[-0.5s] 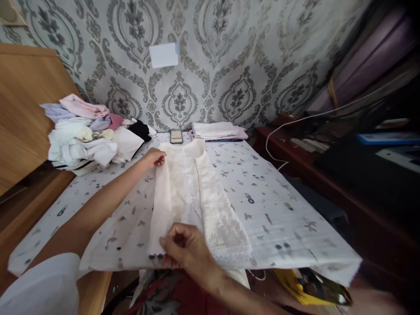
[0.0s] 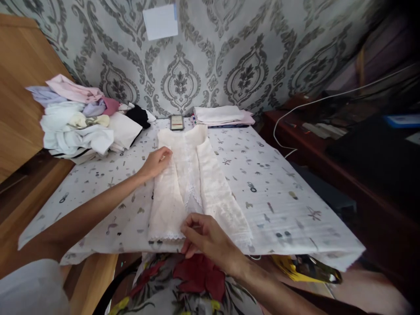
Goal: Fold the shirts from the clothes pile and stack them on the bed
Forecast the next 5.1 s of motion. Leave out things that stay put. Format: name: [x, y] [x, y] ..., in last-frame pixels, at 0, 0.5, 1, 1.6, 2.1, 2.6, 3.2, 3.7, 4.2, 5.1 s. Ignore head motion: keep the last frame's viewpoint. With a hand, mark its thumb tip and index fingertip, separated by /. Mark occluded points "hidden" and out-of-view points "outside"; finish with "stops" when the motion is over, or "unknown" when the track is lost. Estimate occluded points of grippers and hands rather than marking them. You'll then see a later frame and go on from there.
cream lace-trimmed sleeveless top: [192, 184] [189, 179] [191, 184] [190, 187] [188, 195] [192, 196] [192, 184] stops
left hand: [171, 156]/[173, 155] [188, 209]/[187, 183] [186, 244]/[182, 229] [185, 242]/[184, 239] [203, 148]/[202, 147] [196, 142]/[197, 142] [205, 140]/[207, 136] [167, 134]/[159, 130] [159, 131]/[160, 129] [163, 147]/[165, 149]
right hand: [177, 229]/[182, 236] [198, 217]/[194, 195] [215, 239]/[214, 231] [209, 232]/[203, 230] [211, 234]/[207, 237] [214, 176]/[208, 177] [210, 128]/[204, 124] [198, 136]/[195, 132] [199, 137]/[197, 133] [173, 162]/[169, 156]

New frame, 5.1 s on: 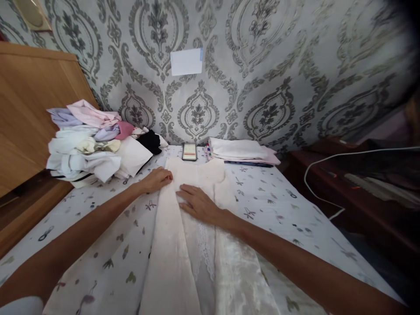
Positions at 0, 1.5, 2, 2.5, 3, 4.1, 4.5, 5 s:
cream lace-trimmed sleeveless top: [199, 236] [200, 245] [200, 245] [200, 245] [200, 232] [203, 259] stops
left hand: [170, 181]/[172, 182] [187, 311]/[205, 262] outside [165, 171]/[162, 168] [174, 154]/[172, 155] [170, 179]/[174, 178] [193, 188]/[197, 177] [173, 176]/[172, 163]
right hand: [180, 204]/[175, 194] [218, 293]/[207, 254] outside [229, 175]/[228, 174] [220, 154]/[221, 156] [238, 205]/[234, 205] [204, 186]/[203, 175] [219, 183]/[216, 173]

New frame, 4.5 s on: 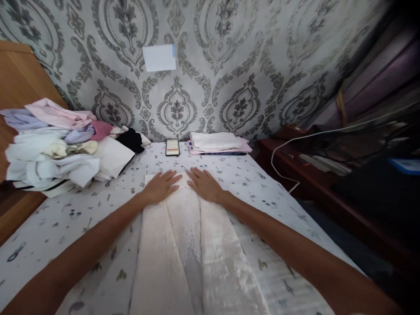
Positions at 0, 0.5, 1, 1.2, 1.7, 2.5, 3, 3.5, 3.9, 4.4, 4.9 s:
cream lace-trimmed sleeveless top: [188, 242] [188, 242] [189, 246] [189, 242] [191, 255] [190, 252] [190, 247] [189, 228] [192, 247] [197, 260] [197, 260]
left hand: [177, 181]/[181, 171] [157, 172]/[155, 160] [155, 181]/[152, 174] [153, 183]/[148, 174] [148, 218]/[150, 208] [175, 226]/[171, 200] [159, 215]/[158, 194] [153, 203]/[148, 196] [136, 252]/[141, 247] [184, 271]/[183, 226] [184, 276]/[180, 225]
right hand: [188, 178]/[187, 169] [202, 174]/[198, 165] [206, 178]/[208, 172] [210, 179]/[213, 172] [227, 213]/[232, 207] [199, 213]/[198, 195] [211, 211]/[205, 190] [216, 198]/[224, 190] [242, 254]/[242, 253] [208, 246]/[199, 220] [223, 237]/[215, 219]

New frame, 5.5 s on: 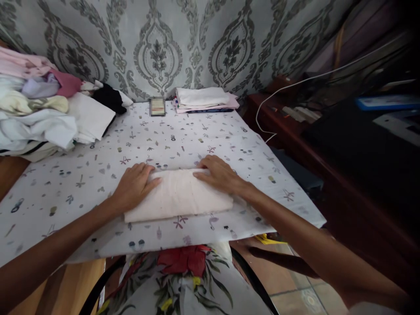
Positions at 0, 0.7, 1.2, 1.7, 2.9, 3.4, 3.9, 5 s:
cream lace-trimmed sleeveless top: [178, 193] [177, 195] [191, 165] [197, 159] [195, 90] [205, 90] stops
black T-shirt: [109, 99] [109, 99] [109, 99] [109, 99] [109, 99] [109, 99] [110, 98] [56, 39]
left hand: [162, 179]/[155, 172] [150, 184]/[144, 183] [156, 154]/[153, 153] [170, 154]/[168, 146] [178, 98]/[175, 94] [130, 112]/[135, 110] [89, 92]/[93, 91] outside
right hand: [196, 172]/[200, 172] [206, 173]/[207, 168] [231, 153]/[228, 151] [235, 149]/[232, 144] [212, 80]/[213, 75] [186, 96]/[183, 95] [156, 149]/[148, 146] [156, 145]/[150, 148]

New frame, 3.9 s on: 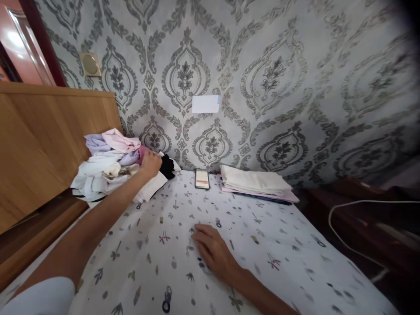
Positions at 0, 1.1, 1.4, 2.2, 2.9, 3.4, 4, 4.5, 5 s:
black T-shirt: [167, 166] [153, 134] [162, 144] [197, 229] [225, 270] [224, 272] [224, 254] [242, 225] [240, 247]
left hand: [155, 163]/[157, 161] [134, 119]/[129, 118] [158, 117]/[155, 115] [175, 198]/[176, 200] [139, 220]/[136, 222] [178, 223]/[181, 221] [161, 204]/[158, 200] [145, 173]/[144, 166] [162, 120]/[160, 124]
right hand: [202, 241]/[193, 235] [202, 236]/[194, 236] [203, 222]/[198, 217] [227, 221]/[226, 222] outside [238, 254]/[229, 244] [271, 222]/[272, 216] unknown

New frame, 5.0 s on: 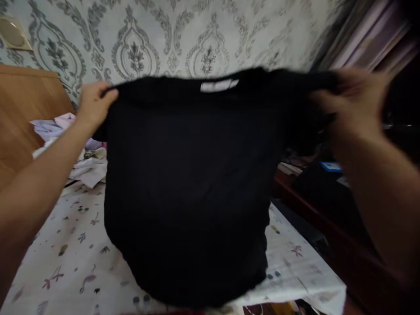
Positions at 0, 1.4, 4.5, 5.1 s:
black T-shirt: [190, 184] [187, 218] [206, 233] [212, 228]
left hand: [116, 95]/[116, 100] [136, 270]/[150, 268] [161, 169]/[158, 168] [154, 174]/[151, 175]
right hand: [279, 104]/[277, 103] [247, 265]/[243, 254] [250, 205]/[247, 192] [270, 224]/[281, 234]

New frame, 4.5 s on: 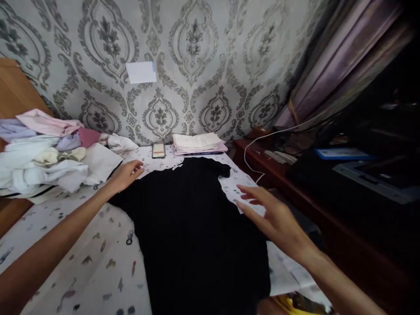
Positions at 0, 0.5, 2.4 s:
black T-shirt: [194, 236] [200, 230] [174, 215]
left hand: [145, 168]/[143, 167] [142, 173]/[139, 174] [120, 158]/[119, 156]
right hand: [239, 203]/[237, 188] [262, 220]/[273, 229] [229, 149]/[227, 149]

